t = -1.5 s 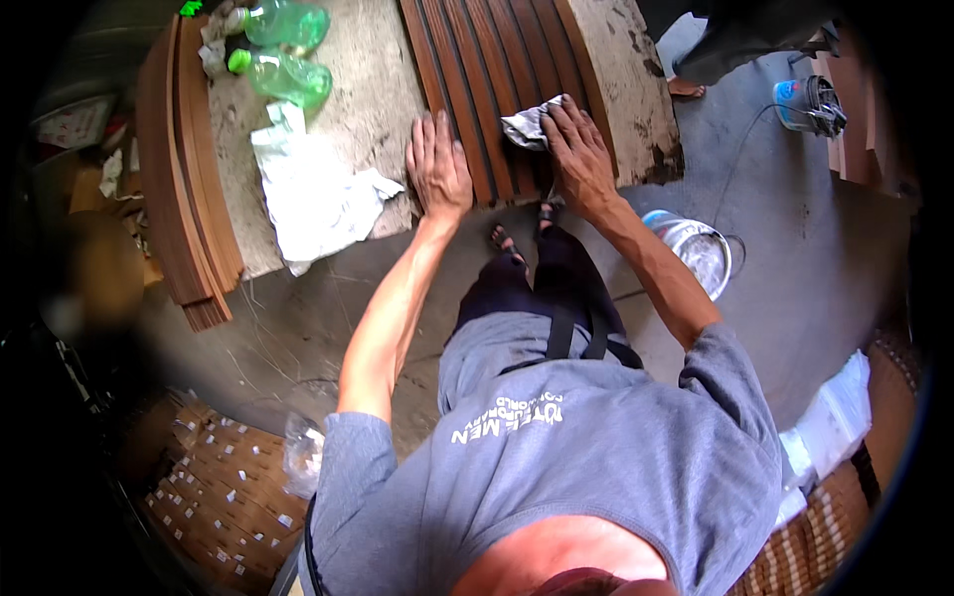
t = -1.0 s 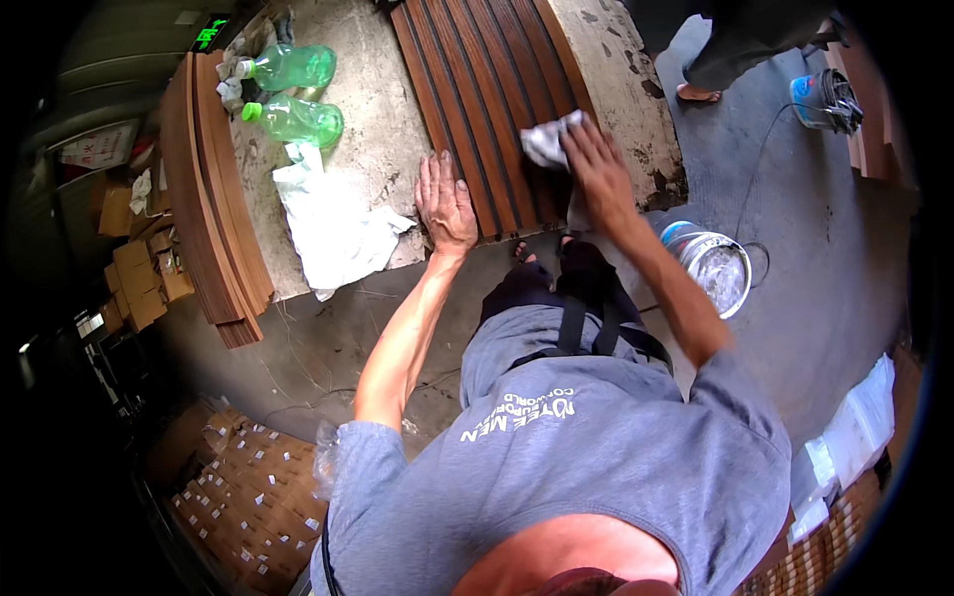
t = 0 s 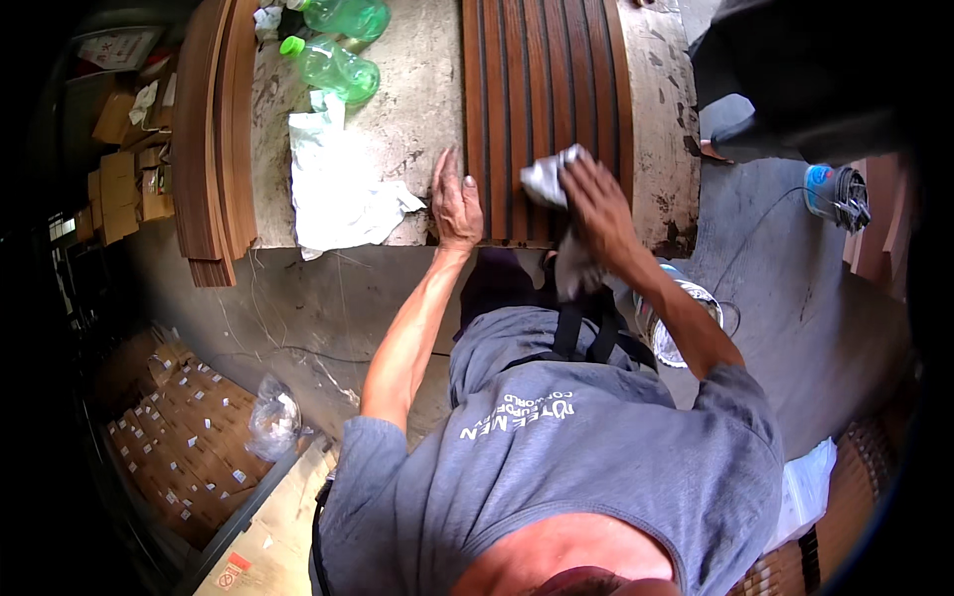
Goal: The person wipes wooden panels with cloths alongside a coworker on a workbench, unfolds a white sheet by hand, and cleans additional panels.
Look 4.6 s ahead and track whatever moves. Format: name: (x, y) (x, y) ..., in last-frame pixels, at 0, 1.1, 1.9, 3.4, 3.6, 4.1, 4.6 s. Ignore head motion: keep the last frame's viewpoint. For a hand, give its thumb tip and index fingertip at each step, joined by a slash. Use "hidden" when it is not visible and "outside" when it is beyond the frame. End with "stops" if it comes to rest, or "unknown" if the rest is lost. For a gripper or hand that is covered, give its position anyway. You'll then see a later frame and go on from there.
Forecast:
stained gray-white rag: (556, 186) (499, 155) (506, 227) (548, 186) (569, 136) outside (579, 143)
left hand: (466, 172)/(449, 145) (456, 174)/(443, 147) (446, 176)/(432, 153) (492, 180)/(476, 146) (493, 172)/(475, 134) (505, 178)/(488, 142) (491, 164)/(473, 133)
right hand: (588, 171)/(567, 136) (524, 167)/(492, 140) (516, 211)/(494, 181) (572, 163)/(559, 130) (600, 121)/(585, 86) outside (601, 146)/(605, 108)

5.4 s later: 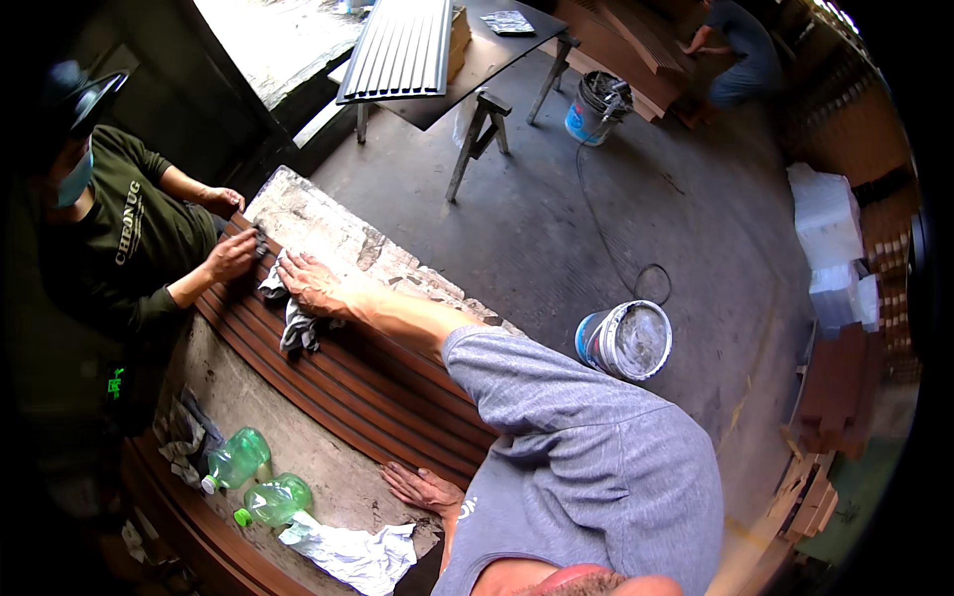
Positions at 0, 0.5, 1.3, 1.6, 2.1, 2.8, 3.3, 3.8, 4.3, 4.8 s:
stained gray-white rag: (294, 304) (447, 421) (246, 345) (408, 414) (293, 311) (341, 376) (449, 398) (462, 462) (378, 419) (445, 441)
left hand: (420, 468)/(391, 461) (380, 437)/(350, 433) (381, 438)/(351, 432) (370, 438)/(343, 432) (367, 433)/(343, 423) (361, 438)/(339, 428) (361, 443)/(340, 434) (360, 440)/(338, 430) (369, 433)/(345, 424) (345, 498)/(330, 485)
right hand: (295, 291)/(279, 266) (456, 403)/(426, 391) (236, 330)/(222, 320) (413, 392)/(379, 389) (300, 293)/(277, 273) (349, 321)/(333, 307) (449, 368)/(419, 357) (471, 448)/(443, 445) (386, 408)/(360, 398) (445, 417)/(424, 410)

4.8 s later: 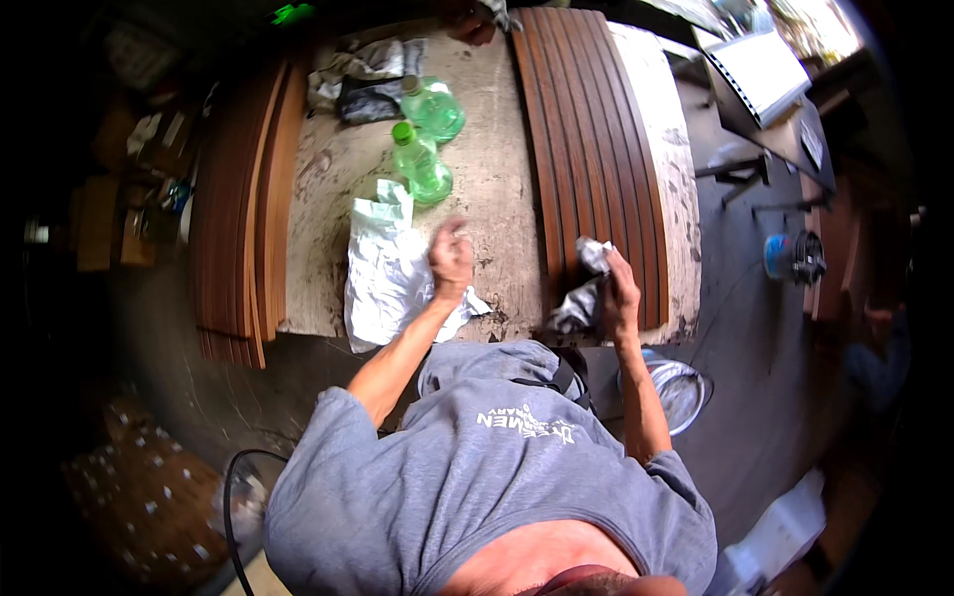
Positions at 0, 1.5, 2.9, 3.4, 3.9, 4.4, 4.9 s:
stained gray-white rag: (587, 286) (640, 256) (563, 273) (583, 279) (624, 318) (608, 225) (628, 208)
left hand: (467, 233)/(461, 214) (441, 164)/(422, 153) (391, 231)/(350, 210) (422, 256)/(403, 227) (573, 273)/(576, 234) stops
right hand: (612, 271)/(607, 252) (661, 256)/(650, 248) (566, 270)/(569, 259) (595, 285)/(613, 250) (642, 315)/(647, 293) (628, 214)/(635, 198) (644, 179)/(645, 165)

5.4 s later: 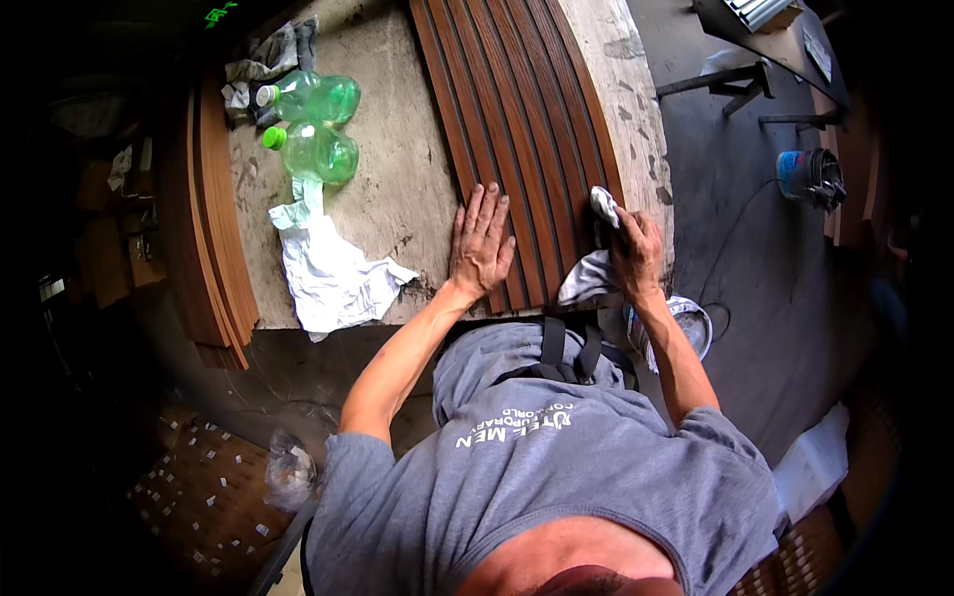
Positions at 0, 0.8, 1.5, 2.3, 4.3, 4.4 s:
stained gray-white rag: (598, 250) (571, 127) (571, 176) (479, 293) (366, 266) (363, 267)
large white cloth: (334, 271) (334, 271) (334, 271) (334, 271) (339, 253) (339, 252)
left hand: (508, 236)/(506, 193) (506, 236)/(500, 192) (483, 229)/(471, 201) (466, 241)/(448, 217) (353, 277)/(304, 261) (352, 276)/(306, 260)
right hand: (613, 222)/(614, 196) (587, 110)/(576, 84) (566, 150)/(567, 123) (526, 244)/(522, 226) (429, 192)/(431, 153) (430, 197)/(431, 159)

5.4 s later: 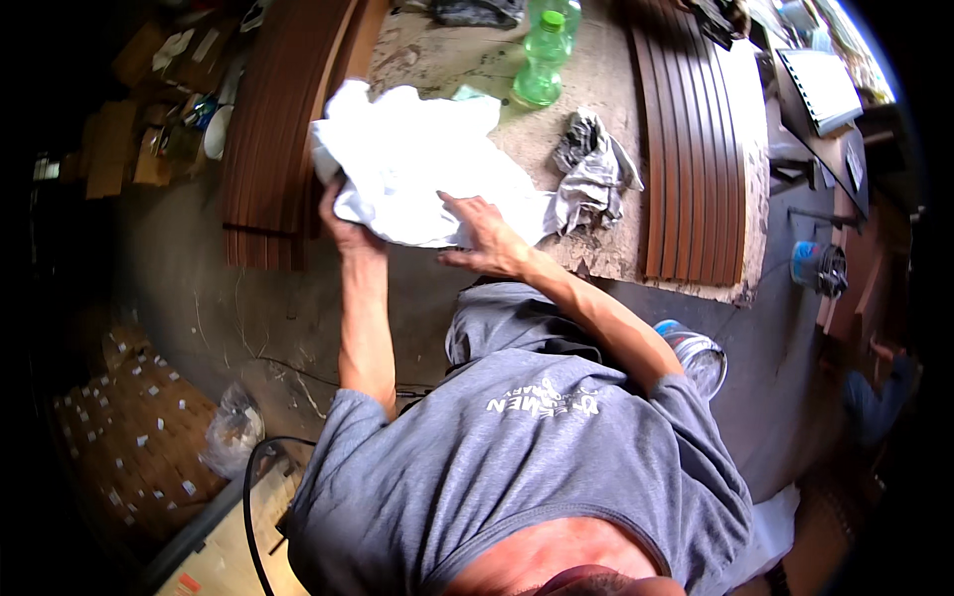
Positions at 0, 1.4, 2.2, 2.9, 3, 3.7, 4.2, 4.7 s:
large white cloth: (425, 167) (511, 178) (517, 129) (527, 160) (535, 178) (516, 196) (487, 193) (478, 77)
left hand: (352, 164)/(373, 142) (436, 210)/(440, 210) (404, 114)/(402, 101) (419, 138)/(433, 134) (427, 188)/(439, 169) (414, 195)/(434, 194) (339, 167)/(351, 162) (246, 74)/(256, 51)
right hand: (455, 246)/(455, 187) (561, 191)/(549, 190) (636, 124)/(615, 115) (636, 144)/(622, 127) (621, 182)/(607, 165) (559, 185)/(578, 171) (621, 150)/(601, 144) (742, 78)/(733, 30)

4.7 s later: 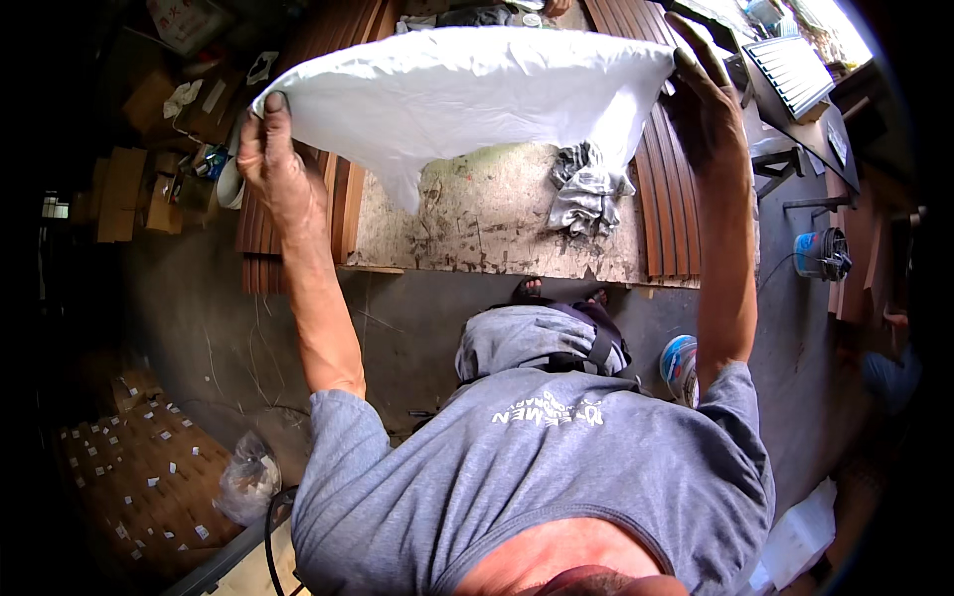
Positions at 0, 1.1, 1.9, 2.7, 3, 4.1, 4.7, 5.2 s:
large white cloth: (470, 97) (522, 243) (554, 119) (577, 183) (613, 90) (716, 194) (676, 208) (715, 275)
left hand: (281, 97)/(287, 80) (439, 85)/(482, 60) (483, 24)/(489, 3) (548, 175)/(563, 160) (546, 112)/(543, 64) (692, 199)/(697, 167) (666, 188)/(653, 171) (541, 131)/(497, 114)
right hand: (682, 59)/(669, 22) (619, 135)/(597, 114) (681, 156)/(614, 99) (597, 132)/(588, 125) (682, 94)/(681, 53) (772, 180)/(745, 116) (725, 207)/(683, 189) (726, 286)/(718, 277)

